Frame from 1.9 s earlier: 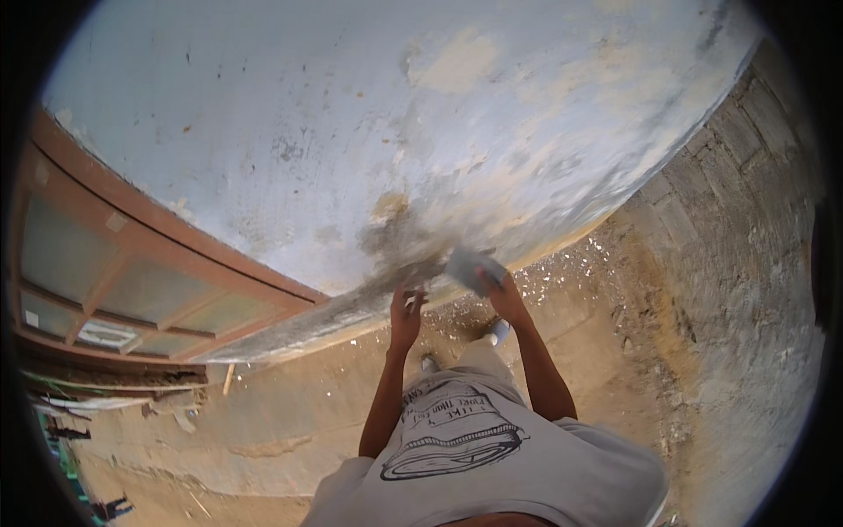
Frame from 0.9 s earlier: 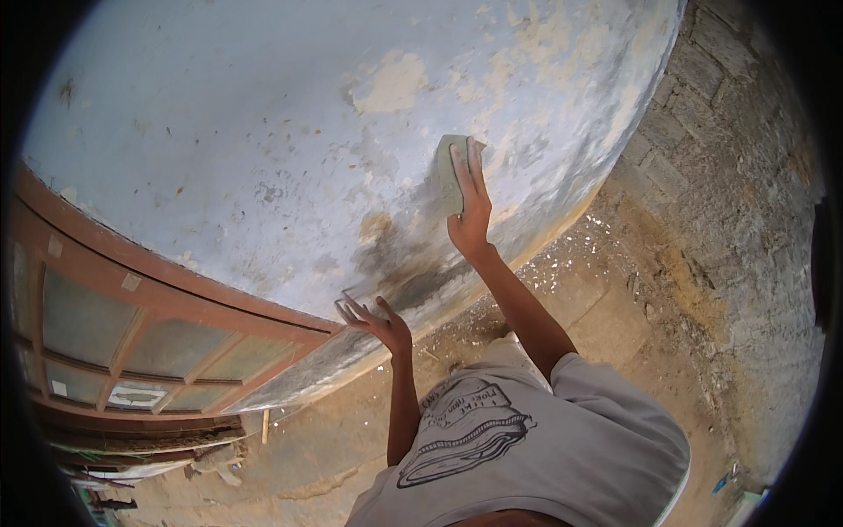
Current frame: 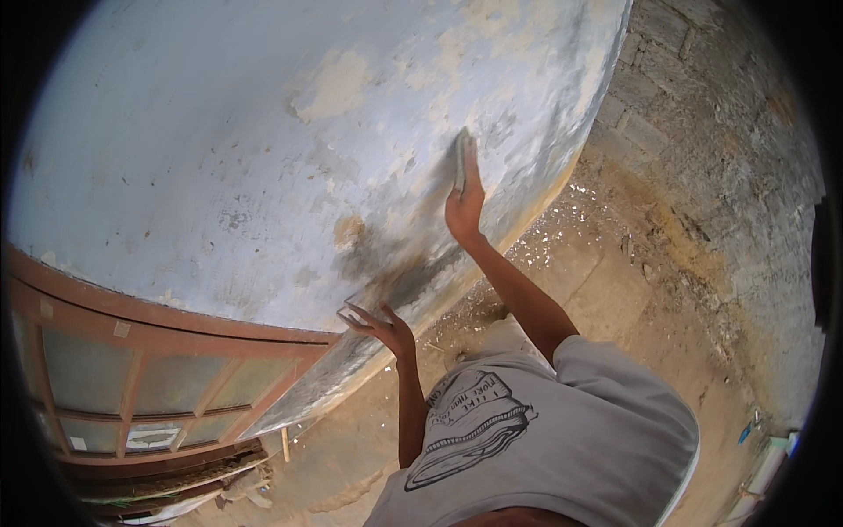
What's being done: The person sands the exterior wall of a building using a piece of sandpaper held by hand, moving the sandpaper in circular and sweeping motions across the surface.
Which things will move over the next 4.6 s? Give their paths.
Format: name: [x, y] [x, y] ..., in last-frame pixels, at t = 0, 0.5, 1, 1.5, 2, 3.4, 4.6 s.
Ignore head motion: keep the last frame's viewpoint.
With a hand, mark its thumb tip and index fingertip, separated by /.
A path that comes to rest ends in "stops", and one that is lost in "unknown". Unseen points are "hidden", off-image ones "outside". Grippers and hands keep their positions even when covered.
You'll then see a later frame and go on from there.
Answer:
folded gray-green sandpaper: [462, 159] [491, 132] [497, 136] [486, 142] [492, 137] [475, 137] [480, 128]
left hand: [382, 302]/[345, 302] [392, 287]/[352, 290] [402, 282]/[363, 281] stops
right hand: [464, 184]/[472, 141] [493, 154]/[490, 117] [504, 162]/[503, 121] [495, 173]/[489, 127] [499, 162]/[496, 120] [484, 161]/[480, 121] [482, 151]/[482, 111]

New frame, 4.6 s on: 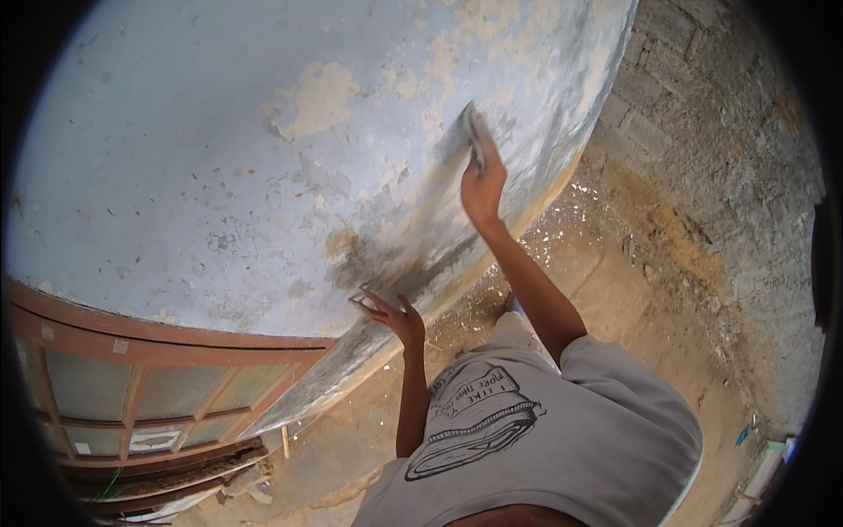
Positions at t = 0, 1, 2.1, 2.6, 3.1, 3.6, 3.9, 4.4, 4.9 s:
folded gray-green sandpaper: [474, 134] [455, 141] [469, 129] [462, 136] [464, 144] [495, 202] [483, 154] [460, 176] [498, 240]
left hand: [400, 291]/[361, 288] [397, 294]/[360, 289] [400, 292]/[363, 287] [400, 292]/[362, 289] [401, 289]/[363, 288] [412, 278]/[371, 282] [420, 277]/[381, 275] [417, 280]/[384, 280] [480, 245]/[479, 247]
right hand: [477, 158]/[476, 117] [466, 163]/[469, 116] [465, 154]/[479, 113] [458, 161]/[473, 121] [457, 162]/[471, 125] [497, 211]/[499, 187] [488, 173]/[484, 131] [468, 187]/[457, 151] [502, 236]/[501, 239]

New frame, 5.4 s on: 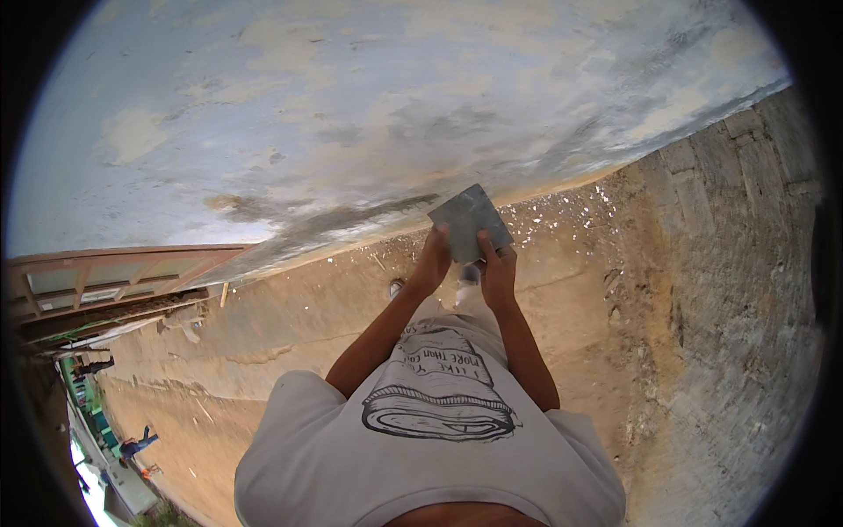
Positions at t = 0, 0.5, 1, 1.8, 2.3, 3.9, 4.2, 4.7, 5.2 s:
folded gray-green sandpaper: [470, 223] [461, 254] [441, 321] [499, 214] [480, 210] [427, 124] [405, 126] [425, 119] [435, 127]
left hand: [448, 224]/[458, 211] [451, 254]/[451, 246] [434, 322]/[437, 306] [486, 221]/[494, 202] [477, 217]/[472, 212] [425, 139]/[397, 109] [418, 136]/[386, 103] [426, 138]/[410, 99] [425, 136]/[414, 109]
right hand: [481, 234]/[477, 226] [483, 264]/[480, 260] [463, 311]/[464, 304] [522, 200]/[521, 199] [513, 209]/[508, 208] [560, 124]/[570, 79] [562, 124]/[570, 81] [570, 125]/[574, 84] [571, 128]/[574, 88]

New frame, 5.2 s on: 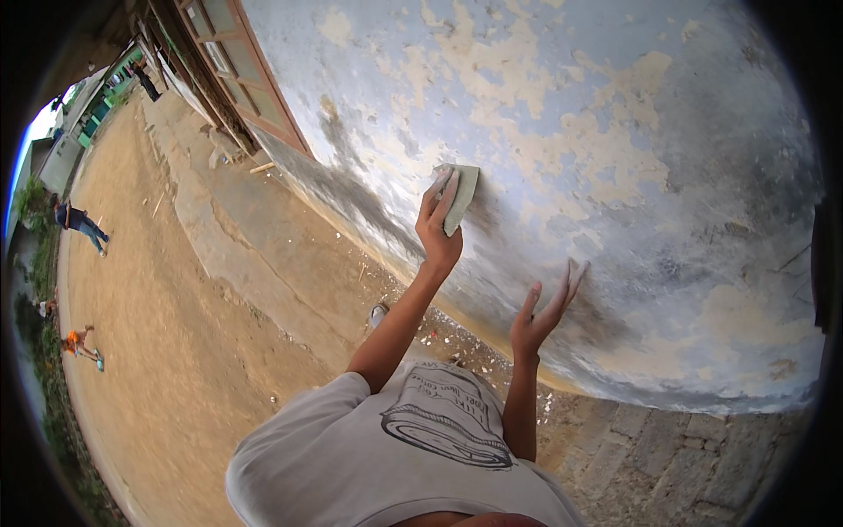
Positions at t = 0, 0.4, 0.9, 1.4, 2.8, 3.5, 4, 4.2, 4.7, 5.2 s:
folded gray-green sandpaper: [460, 196] [455, 188] [462, 189] [454, 178] [450, 172] [465, 194] [439, 159] [467, 190] [440, 170] [417, 167]
left hand: [451, 198]/[457, 172] [446, 194]/[455, 165] [460, 196]/[460, 166] [454, 189]/[456, 159] [450, 187]/[453, 150] [460, 211]/[453, 169] [455, 176]/[437, 145] [472, 209]/[463, 173] [454, 200]/[437, 163] [435, 182]/[411, 159]

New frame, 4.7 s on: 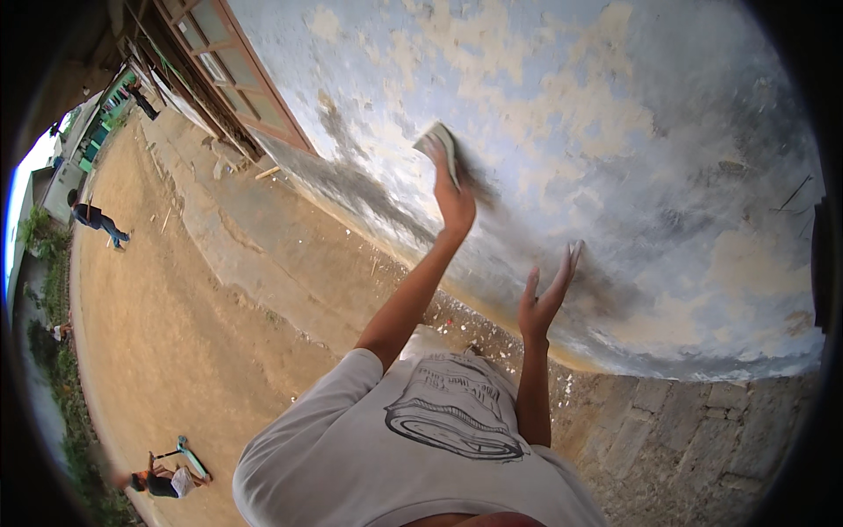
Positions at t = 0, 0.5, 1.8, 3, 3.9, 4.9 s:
folded gray-green sandpaper: [440, 150] [417, 150] [381, 178] [395, 174] [403, 179] [389, 223]
left hand: [456, 179]/[437, 143] [437, 164]/[412, 143] [389, 180]/[375, 164] [398, 177]/[390, 150] [404, 199]/[406, 161] [385, 208]/[391, 211]
right hand: [538, 268]/[570, 244] [528, 268]/[560, 245] [416, 195]/[444, 166] unknown

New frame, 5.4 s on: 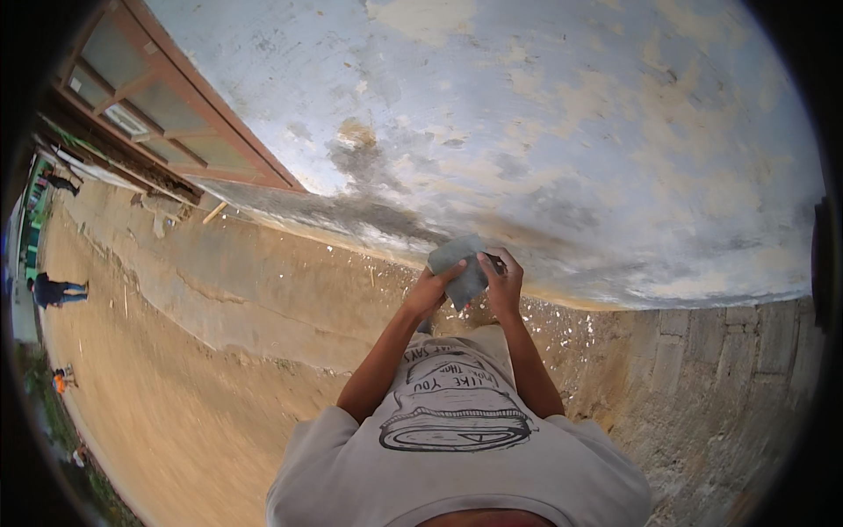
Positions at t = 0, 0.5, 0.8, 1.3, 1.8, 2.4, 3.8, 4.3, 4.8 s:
folded gray-green sandpaper: [460, 269] [444, 215] [483, 213] [482, 204] [466, 201] [466, 201] [426, 186] [427, 184] [415, 184]
left hand: [461, 262]/[462, 251] [443, 223]/[437, 196] [483, 226]/[477, 194] [492, 213]/[470, 189] [474, 210]/[451, 186] [476, 210]/[450, 185] [451, 188]/[419, 182] [444, 185]/[409, 172] [422, 197]/[387, 166]
right hand: [479, 256]/[481, 250] [551, 263]/[559, 246] [578, 262]/[585, 241] [582, 267]/[590, 245] [581, 271]/[595, 249] [557, 260]/[582, 234] [549, 263]/[580, 234] [523, 252]/[555, 225] [487, 229]/[533, 209]

